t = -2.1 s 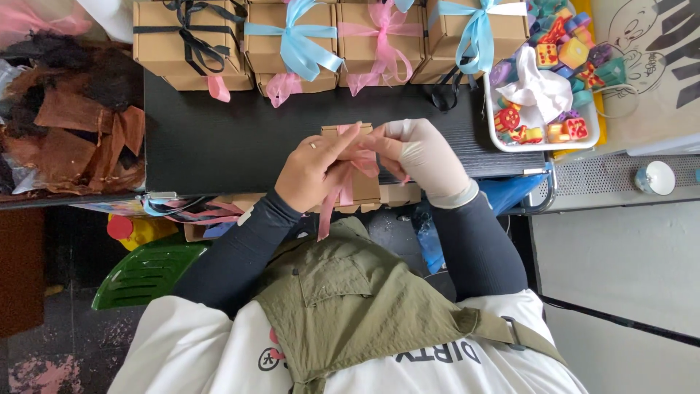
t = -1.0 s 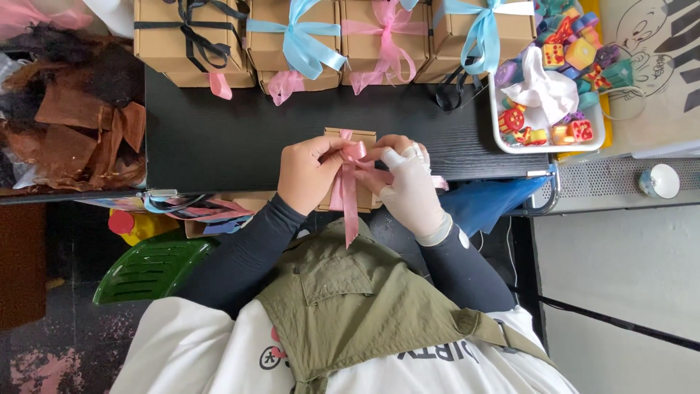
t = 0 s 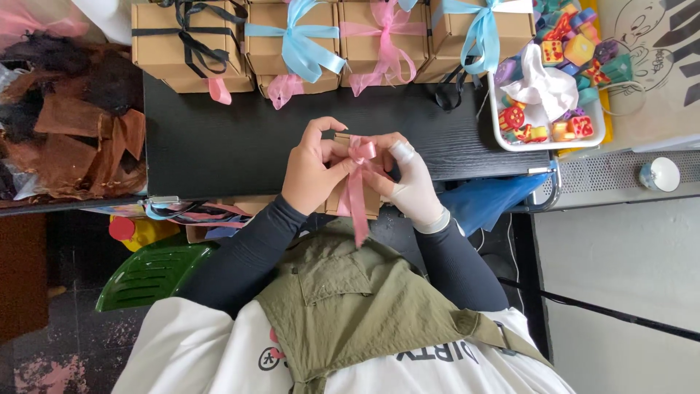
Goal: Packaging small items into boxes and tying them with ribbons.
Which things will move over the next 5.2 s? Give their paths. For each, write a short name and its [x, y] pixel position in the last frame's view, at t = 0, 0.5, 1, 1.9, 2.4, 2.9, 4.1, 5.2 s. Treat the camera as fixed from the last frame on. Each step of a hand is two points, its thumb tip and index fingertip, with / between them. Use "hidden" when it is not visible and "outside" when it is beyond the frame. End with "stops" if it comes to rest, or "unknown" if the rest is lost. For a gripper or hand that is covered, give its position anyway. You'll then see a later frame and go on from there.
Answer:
small closed cardboard box: [355, 178] [360, 168] [365, 175] [364, 165] [370, 157] [359, 128] [395, 24] [395, 24]
pink satin ribbon: [359, 159] [360, 159] [359, 167] [355, 159] [374, 160] [372, 138] [383, 20] [383, 20]
left hand: [358, 160]/[342, 132] [312, 156]/[282, 139] [317, 163]/[298, 148] [320, 167]/[309, 158] [331, 193]/[332, 186] [263, 145]/[260, 142] [273, 144]/[272, 142] [283, 137]/[280, 136]
right hand: [363, 170]/[366, 151] [395, 151]/[402, 157] [397, 153]/[404, 162] [398, 150]/[407, 152] [385, 187]/[379, 152] [374, 153]/[348, 102] [382, 217]/[378, 215] [409, 195]/[396, 187]

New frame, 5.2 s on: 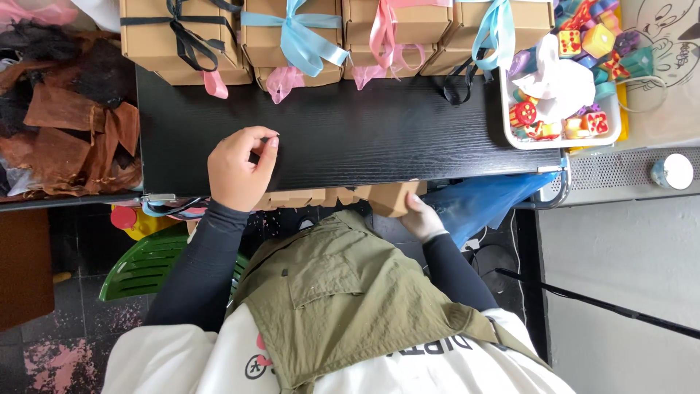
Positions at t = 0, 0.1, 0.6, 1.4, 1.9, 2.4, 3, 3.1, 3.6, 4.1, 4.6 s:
open cardboard box with lid: [392, 198] [402, 197] [403, 200] [324, 107] [333, 101] stops
clump of shredded paper filler: hidden hidden hidden hidden hidden [406, 213] [409, 210] [410, 209] [414, 206] [426, 202] [475, 212]
left hand: [276, 139]/[273, 138] [272, 137]/[271, 135] [355, 227]/[361, 220] [293, 123]/[302, 102] [359, 225]/[367, 220] [395, 226]/[395, 212] [394, 222]/[395, 199] [393, 222]/[394, 201] [401, 217]/[398, 202] [405, 224]/[401, 199] [402, 217]/[397, 207]
right hand: [410, 194]/[396, 186] [423, 199]/[408, 187] [426, 194]/[411, 186] [458, 198]/[468, 199] [453, 202]/[449, 207] [428, 181]/[417, 183] [390, 219]/[389, 210] [395, 216]/[392, 207] [408, 214]/[411, 198] [434, 205]/[434, 184] [510, 212]/[488, 209]

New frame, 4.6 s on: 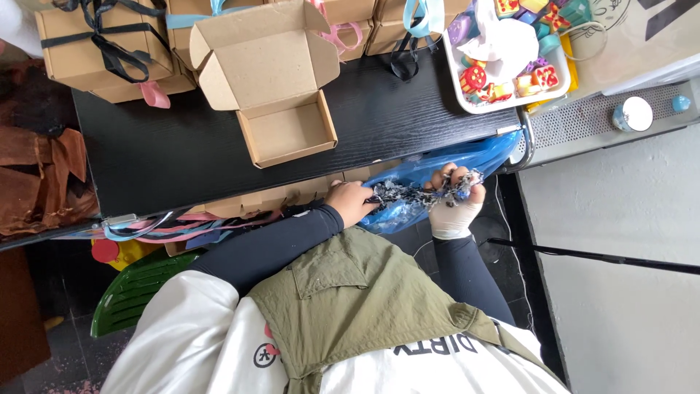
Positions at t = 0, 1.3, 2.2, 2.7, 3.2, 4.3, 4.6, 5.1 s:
open cardboard box with lid: [279, 97] [279, 97] [279, 97] [279, 97] [279, 97] [287, 116] stops
blue plastic bag: [432, 177] [435, 178] [448, 173] [427, 169] stops
clump of shredded paper filler: [443, 190] [430, 196] [418, 209] [332, 191] hidden [266, 147] [272, 140] [264, 145]
left hand: [378, 206]/[372, 197] [378, 203]/[378, 206] [375, 217]/[382, 209] [340, 156]/[367, 163] [280, 168]/[310, 122] [284, 180]/[265, 158] [296, 186]/[270, 163] [287, 181]/[273, 150]
right hand: [477, 185]/[457, 185] [445, 200]/[432, 187] [448, 184]/[425, 210] [339, 187]/[318, 158] [290, 242]/[270, 171] [317, 188]/[313, 167] [310, 192]/[305, 156] [304, 189]/[297, 146]

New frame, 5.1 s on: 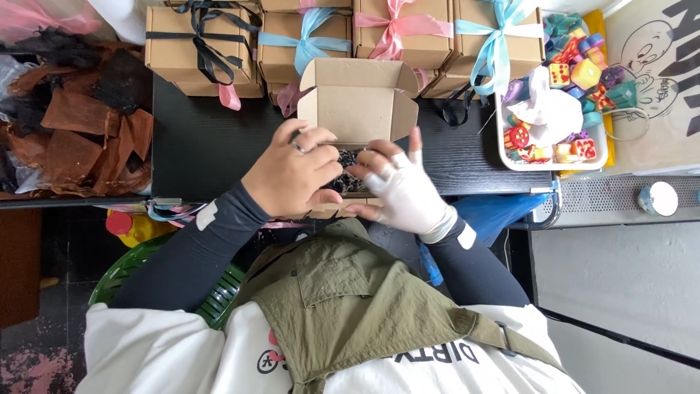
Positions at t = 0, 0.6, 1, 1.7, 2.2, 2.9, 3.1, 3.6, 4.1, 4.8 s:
open cardboard box with lid: [354, 142] [353, 139] [354, 140] [358, 141] [359, 143] [374, 140] stops
clump of shredded paper filler: [347, 171] [352, 170] [353, 169] [359, 171] [381, 169] stops
white wiping cloth: [548, 108] [548, 108] [548, 108] [548, 108] [548, 108] [565, 102] [621, 100] [401, 182] [394, 192] [383, 243]
left hand: [346, 202]/[335, 170] [339, 202]/[327, 174] [343, 204]/[328, 183] [334, 200]/[322, 178] [335, 200]/[334, 192] [351, 200]/[351, 176] [346, 201]/[341, 169] [411, 216]/[398, 192] [357, 203]/[357, 207] [344, 214]/[358, 224]
right hand: [350, 210]/[353, 170] [366, 208]/[379, 180] [363, 213]/[373, 186] [370, 202]/[388, 177] [377, 194]/[385, 164] [569, 127]/[579, 114] [619, 118]/[608, 120] [419, 199]/[397, 192] [426, 221]/[407, 186] [465, 241]/[419, 201]

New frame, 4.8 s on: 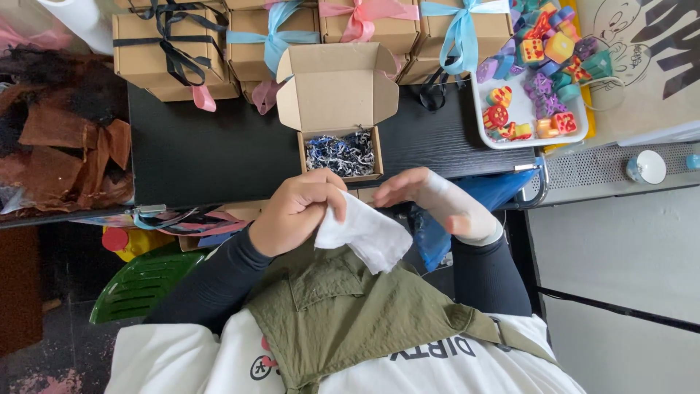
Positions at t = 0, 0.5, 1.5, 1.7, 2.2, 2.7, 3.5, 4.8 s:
white wiping cloth: [365, 232] [401, 244] [520, 76] [541, 68] [384, 166] [399, 158] [374, 203] [386, 215]
yellow and red heart-shaped soap: [500, 96] [500, 96] [507, 94] [481, 111] [370, 180] [363, 201] [342, 189] [366, 216]
left hand: [324, 206]/[337, 215] [375, 227]/[388, 222] [269, 174]/[278, 171] [272, 174]/[281, 171] [351, 194]/[367, 163] [362, 217]/[362, 164] [348, 207]/[349, 165] [361, 224]/[374, 195]
right hand: [437, 222]/[392, 186] [396, 246]/[407, 232] [488, 99]/[517, 78] [501, 90]/[532, 73] [357, 188]/[380, 154] [400, 159]/[420, 141] [365, 204]/[371, 185] [389, 209]/[356, 213]

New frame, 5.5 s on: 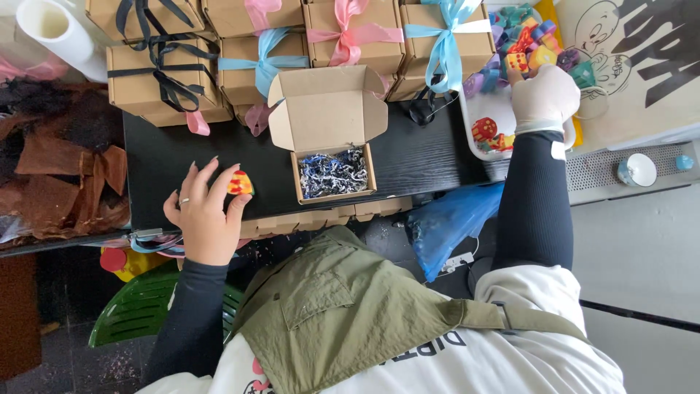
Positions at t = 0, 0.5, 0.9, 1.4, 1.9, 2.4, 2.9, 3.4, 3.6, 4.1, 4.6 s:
white wiping cloth: hidden hidden [456, 191] [399, 184] [361, 223] [372, 195] [382, 207] [361, 205] [366, 208] [349, 235] [378, 202]
square yellow, red and teal soap: [517, 63] [525, 64] [403, 217] [355, 222] [329, 216] [348, 222] [335, 222] [346, 223] [343, 224] [330, 198] [329, 206]
left hand: [250, 194]/[234, 169] [249, 189]/[226, 159] [338, 222]/[348, 184] [346, 242]/[365, 195] [340, 241]/[332, 201] [350, 244]/[345, 205] [341, 239]/[331, 201] [347, 237]/[339, 196] [339, 230]/[342, 194] [346, 222]/[329, 170] [336, 224]/[339, 180]
right hand: [509, 74]/[534, 80] [521, 69]/[545, 78] [419, 230]/[426, 187] [392, 206]/[398, 149] [351, 220]/[342, 190] [384, 193]/[380, 167] [396, 225]/[383, 215] [371, 222]/[346, 197] [364, 218]/[352, 203] [342, 245]/[346, 230] [379, 209]/[381, 200]

